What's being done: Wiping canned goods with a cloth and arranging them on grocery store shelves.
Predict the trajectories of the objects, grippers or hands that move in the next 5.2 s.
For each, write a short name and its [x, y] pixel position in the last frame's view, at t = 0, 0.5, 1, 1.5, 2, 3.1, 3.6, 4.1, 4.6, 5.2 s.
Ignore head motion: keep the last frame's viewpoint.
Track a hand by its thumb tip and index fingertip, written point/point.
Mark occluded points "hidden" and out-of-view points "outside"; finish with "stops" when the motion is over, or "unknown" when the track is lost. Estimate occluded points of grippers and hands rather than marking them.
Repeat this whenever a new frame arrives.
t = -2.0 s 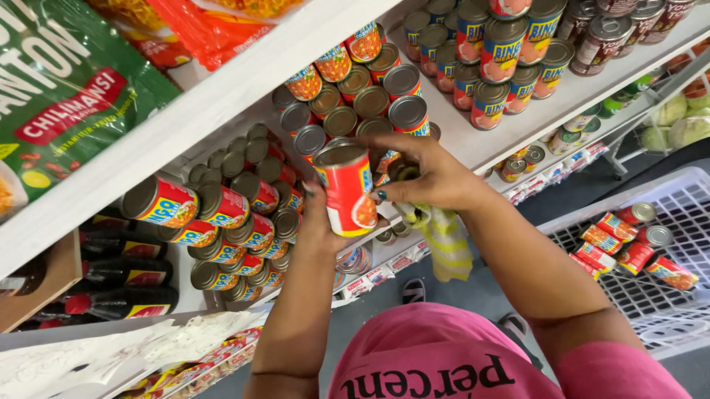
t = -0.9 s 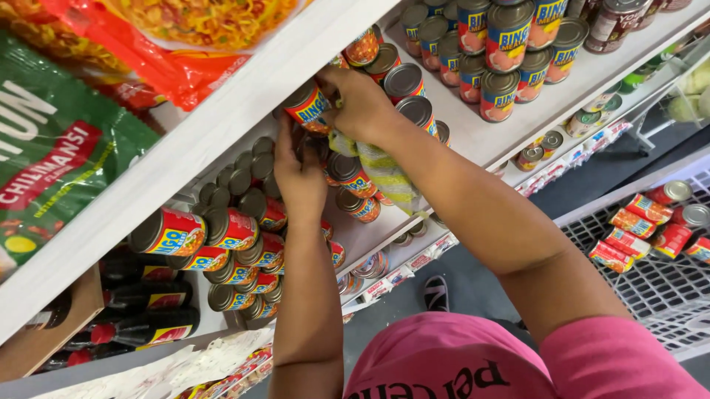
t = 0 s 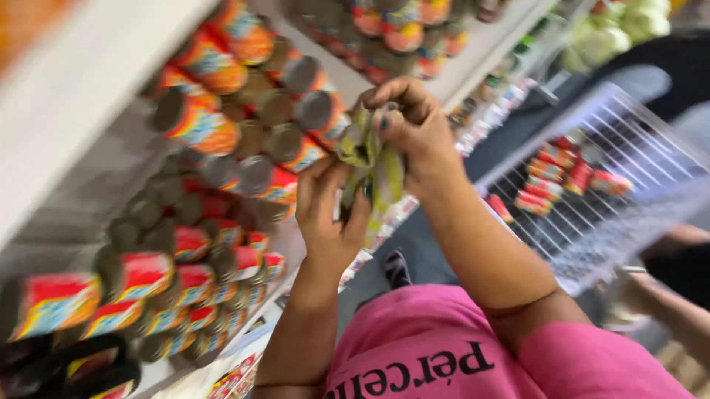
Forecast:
yellow striped cloth: [372, 164] [507, 214] [515, 198] [494, 215] [531, 213] [560, 212] [561, 199] [549, 173] [516, 174] [538, 165]
red Bingo can: [499, 207] hidden hidden hidden [529, 187] [533, 226] [509, 186] [507, 192] [488, 189] [491, 199]
left hand: [362, 194]/[348, 167] [486, 224]/[487, 193] [458, 283]/[458, 267] [458, 287]/[457, 271] [523, 187]/[528, 164] [577, 239]/[561, 198] [528, 195]/[514, 151] [519, 197]/[513, 159] [503, 191]/[495, 158] [503, 198]/[500, 162]
right hand: [376, 126]/[380, 101] [518, 213]/[533, 201] [491, 215]/[505, 194] [483, 222]/[495, 207] [528, 218]/[528, 192] [553, 184]/[540, 167] [545, 210]/[544, 184] [528, 213]/[521, 177] [499, 239]/[488, 212] [505, 229]/[498, 191]

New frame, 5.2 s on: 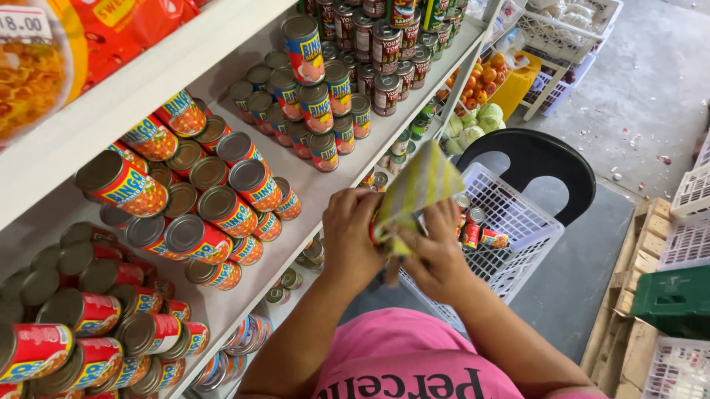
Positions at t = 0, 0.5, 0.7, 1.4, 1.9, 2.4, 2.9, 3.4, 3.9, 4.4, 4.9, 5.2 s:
yellow striped cloth: [414, 199] [409, 216] [396, 225] [385, 284] [408, 258] [409, 241] [370, 261] [354, 233] [296, 209] [262, 253] [208, 200] [190, 195]
red Bingo can: [377, 227] [374, 231] [369, 226] [378, 219] [373, 220] [377, 228] [330, 215] [311, 236] [236, 249] [179, 224] [135, 156] [111, 145]
left hand: [396, 232]/[386, 200] [393, 229]/[385, 204] [382, 226]/[379, 198] [402, 239]/[365, 197] [371, 225]/[353, 200] [357, 209]/[365, 197] [336, 220]/[331, 204] [321, 227]/[322, 220] [201, 231]/[238, 214] [181, 224]/[133, 182] [90, 187]/[35, 159] [98, 186]/[48, 158]
right hand: [397, 257]/[387, 224] [402, 251]/[392, 220] [388, 285]/[373, 250] [410, 239]/[407, 192] [365, 220]/[381, 172] [379, 203]/[384, 164] [329, 235]/[341, 190] [320, 195]/[330, 158] [301, 175]/[264, 177] [207, 248]/[172, 179] [144, 174]/[125, 119] [125, 162]/[95, 117]

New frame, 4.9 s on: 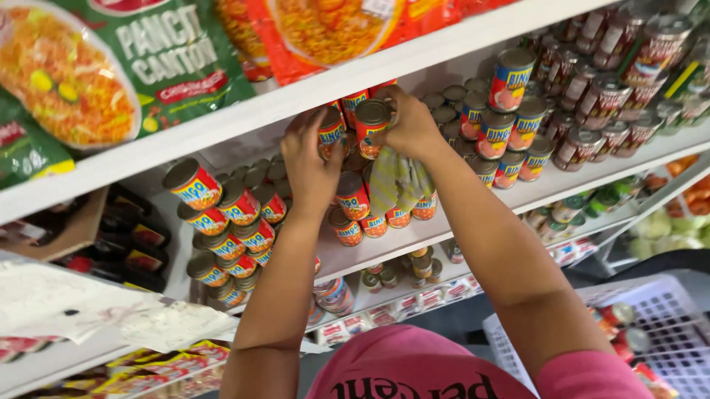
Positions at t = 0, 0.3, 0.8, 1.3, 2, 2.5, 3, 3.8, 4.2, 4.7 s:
yellow striped cloth: [397, 181] [385, 171] [377, 166] [520, 246] [558, 330] [558, 324] [614, 331] [534, 313] [510, 299] [506, 278]
red Bingo can: [373, 127] [358, 115] [356, 101] [384, 123] stops
red Bingo can: [575, 338] [575, 338] [575, 338] [575, 338] [566, 325] [567, 321] [607, 322] [516, 316] [493, 297] [485, 277]
left hand: [340, 138]/[324, 108] [335, 139]/[321, 109] [323, 135]/[317, 101] [418, 174]/[399, 146] [551, 380]/[563, 363] [535, 362]/[552, 338] [609, 338]/[620, 309] [511, 333]/[532, 312] [491, 307]/[517, 281] [479, 299]/[509, 270]
right hand: [368, 143]/[376, 99] [359, 129]/[357, 91] [363, 125]/[368, 62] [544, 247]/[532, 237] [544, 321]/[585, 342] [551, 323]/[589, 322] [591, 345]/[621, 274] [516, 335]/[530, 254] [499, 304]/[511, 233] [478, 298]/[511, 219]

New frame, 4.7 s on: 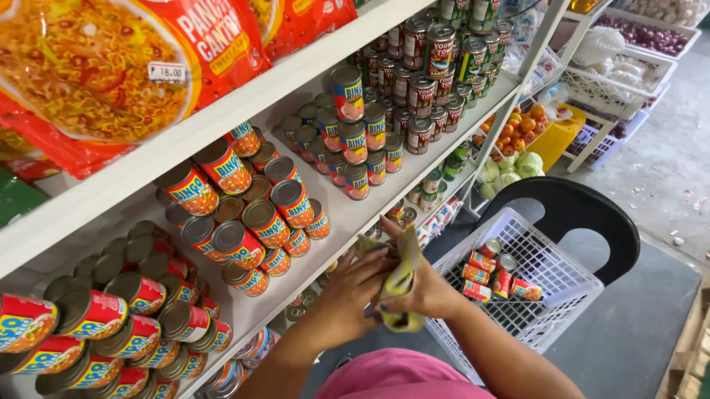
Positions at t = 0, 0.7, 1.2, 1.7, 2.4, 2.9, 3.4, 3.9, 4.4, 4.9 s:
yellow striped cloth: [399, 279] [388, 295] [382, 283] [429, 271] [347, 263] [351, 275] [344, 252] [364, 248] [355, 281] [365, 270]
red Bingo can: [379, 290] [375, 274] [358, 279] [366, 286] [324, 261] [344, 266] [344, 239] [349, 247] [355, 256] [362, 307]
left hand: [384, 311]/[399, 273] [390, 289]/[377, 248] [367, 293]/[360, 254] [381, 307]/[366, 255] [317, 264]/[337, 254] [335, 294]/[352, 298] [365, 339]/[364, 321] [363, 269]/[349, 232] [361, 275]/[351, 244] [356, 280]/[359, 263]
right hand: [382, 310]/[386, 221] [395, 259]/[370, 224] [373, 281]/[350, 228] [434, 268]/[423, 249] [342, 332]/[334, 279] [356, 294]/[353, 241] [363, 274]/[369, 212] [334, 323]/[339, 259] [370, 298]/[371, 243] [370, 286]/[375, 234]

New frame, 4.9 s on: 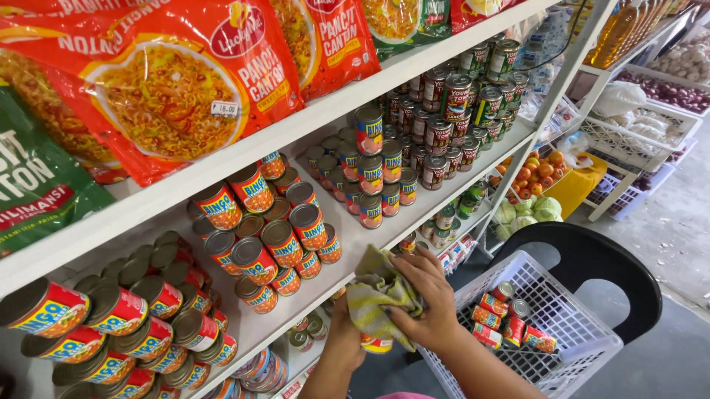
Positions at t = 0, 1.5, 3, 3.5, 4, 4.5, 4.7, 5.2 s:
yellow striped cloth: [380, 294] [349, 264] [303, 205] [304, 206] [341, 182] [486, 317] [497, 315] [475, 281]
red Bingo can: [375, 330] [309, 238] [272, 174] [271, 171] [275, 153] stops
red Bingo can: [487, 336] [487, 336] [487, 336] [487, 336] [487, 336] [487, 336] [487, 336] [514, 234]
left hand: [370, 305]/[373, 288] [280, 234]/[296, 192] [239, 195]/[229, 173] [241, 196]/[230, 171] [320, 220]/[322, 202] [440, 349]/[450, 325] [452, 364]/[459, 343] [456, 339]/[461, 321]
right hand: [384, 310]/[392, 259] [325, 267]/[312, 229] [275, 181]/[284, 159] [274, 181]/[279, 158] [356, 174]/[370, 158] [494, 326]/[500, 314] [493, 318]/[513, 314] [469, 287]/[498, 281]

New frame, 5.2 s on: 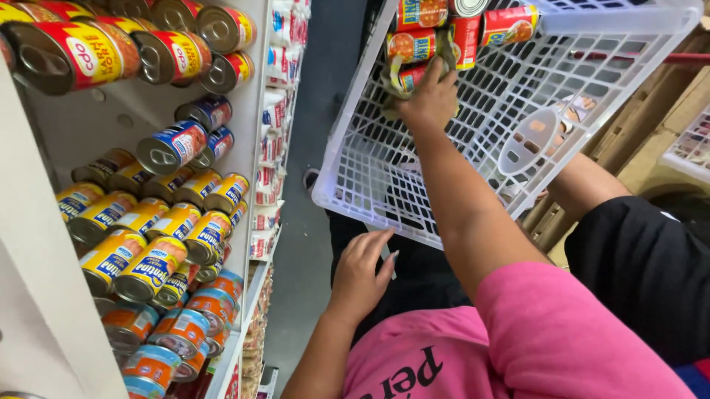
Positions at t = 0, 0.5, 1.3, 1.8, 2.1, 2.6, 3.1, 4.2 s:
yellow striped cloth: [405, 80] [348, 251] outside outside outside outside outside outside
red Bingo can: [416, 78] [360, 261] outside outside outside outside outside hidden
left hand: [392, 259]/[391, 229] [332, 258]/[331, 233] outside outside outside outside outside outside
right hand: [399, 93]/[439, 59] [359, 292]/[348, 228] outside outside outside outside outside outside

